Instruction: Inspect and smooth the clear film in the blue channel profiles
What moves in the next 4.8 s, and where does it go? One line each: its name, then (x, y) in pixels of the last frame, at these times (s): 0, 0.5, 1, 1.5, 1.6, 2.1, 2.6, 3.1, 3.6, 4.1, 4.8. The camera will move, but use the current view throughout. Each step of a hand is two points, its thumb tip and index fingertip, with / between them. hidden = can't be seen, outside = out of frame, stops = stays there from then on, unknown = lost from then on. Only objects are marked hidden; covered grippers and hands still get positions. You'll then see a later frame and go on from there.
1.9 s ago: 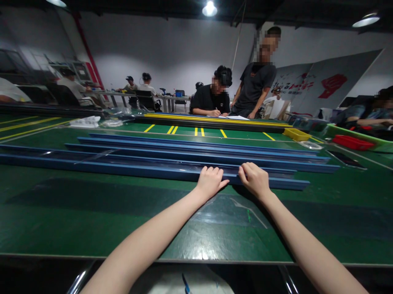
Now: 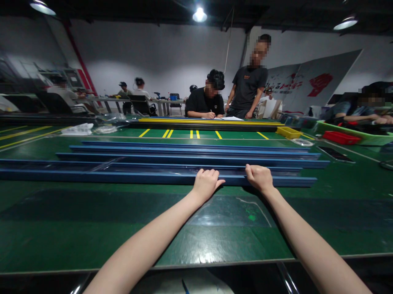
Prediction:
long blue channel profile with clear film: (141, 174) (142, 173) (142, 174) (142, 174) (142, 174) (152, 174) (166, 175) stops
right hand: (246, 166)/(249, 176) (244, 166)/(248, 176) (232, 167)/(236, 175) (230, 168)/(232, 175) (229, 167)/(232, 175) (240, 167)/(243, 175) (252, 168)/(254, 176) (251, 168)/(254, 176) (251, 168)/(254, 177) (247, 166)/(250, 175) (234, 167)/(237, 175)

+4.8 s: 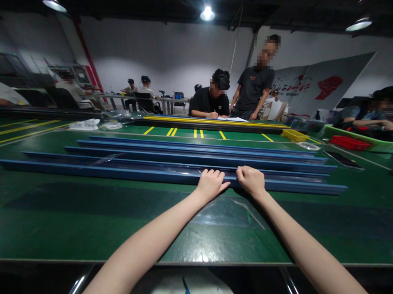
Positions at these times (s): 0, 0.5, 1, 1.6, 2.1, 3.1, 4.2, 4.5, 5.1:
long blue channel profile with clear film: (172, 173) (172, 173) (180, 174) (181, 173) (182, 173) (181, 173) (198, 176) stops
right hand: (238, 168)/(240, 176) (239, 168)/(240, 176) (251, 169)/(253, 178) (251, 168)/(253, 177) (248, 169)/(252, 177) (235, 169)/(238, 177) (252, 171)/(255, 178) stops

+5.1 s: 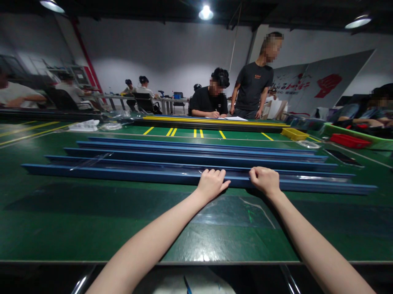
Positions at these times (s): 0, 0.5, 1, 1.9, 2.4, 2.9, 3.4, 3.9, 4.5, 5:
long blue channel profile with clear film: (197, 176) (198, 176) (199, 176) (199, 176) (207, 177) (206, 177) (212, 178) stops
left hand: (230, 183)/(222, 177) (231, 183)/(221, 177) (230, 182)/(221, 179) (230, 182)/(221, 179) (223, 183)/(212, 176) (213, 187)/(209, 179) (213, 184)/(209, 178) stops
right hand: (252, 170)/(254, 178) (252, 170)/(254, 177) (251, 168)/(254, 177) (238, 168)/(240, 175) (244, 168)/(248, 177) stops

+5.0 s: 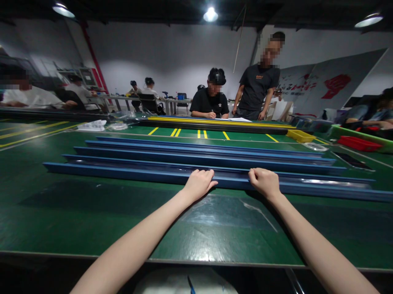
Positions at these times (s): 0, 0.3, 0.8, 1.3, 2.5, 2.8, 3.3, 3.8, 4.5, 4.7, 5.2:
long blue channel profile with clear film: (216, 178) (216, 178) (217, 178) (217, 178) (216, 178) (216, 178) (209, 178) (200, 176) (213, 178) (216, 178) (220, 178)
left hand: (217, 183)/(211, 179) (217, 182)/(211, 179) (217, 183)/(210, 180) (213, 182)/(207, 177) (211, 180)/(202, 179) (211, 181)/(202, 180) (211, 181)/(202, 179) (210, 181)/(202, 180) (211, 182)/(203, 179) stops
right hand: (251, 171)/(254, 180) (251, 171)/(254, 179) (250, 171)/(253, 179) (251, 170)/(254, 180) (250, 171)/(254, 180) (251, 171)/(253, 180) (250, 171)/(253, 179) (250, 171)/(252, 180) (227, 173)/(231, 180) (217, 170)/(222, 177) (219, 168)/(221, 175)

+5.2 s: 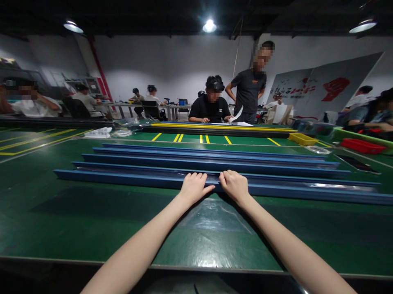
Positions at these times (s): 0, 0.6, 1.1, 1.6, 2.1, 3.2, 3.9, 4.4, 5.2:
long blue channel profile with clear film: (223, 183) (223, 182) (230, 183) (238, 184) (237, 184) (237, 184) stops
right hand: (222, 173)/(225, 180) (223, 173)/(225, 180) (238, 173)/(240, 181) (242, 173)/(243, 181) (242, 173)/(243, 181) (242, 173)/(243, 181) (228, 173)/(231, 182) stops

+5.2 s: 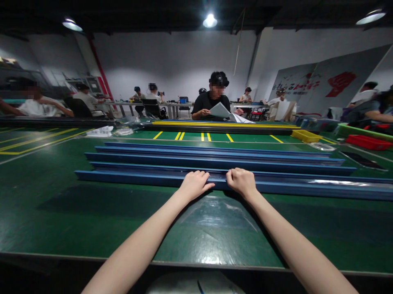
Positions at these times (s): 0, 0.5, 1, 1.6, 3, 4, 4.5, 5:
long blue channel profile with clear film: (243, 182) (262, 182) stops
right hand: (231, 171)/(232, 178) (251, 172)/(253, 179) (243, 169)/(246, 177) (235, 171)/(238, 179) (231, 173)/(235, 182) stops

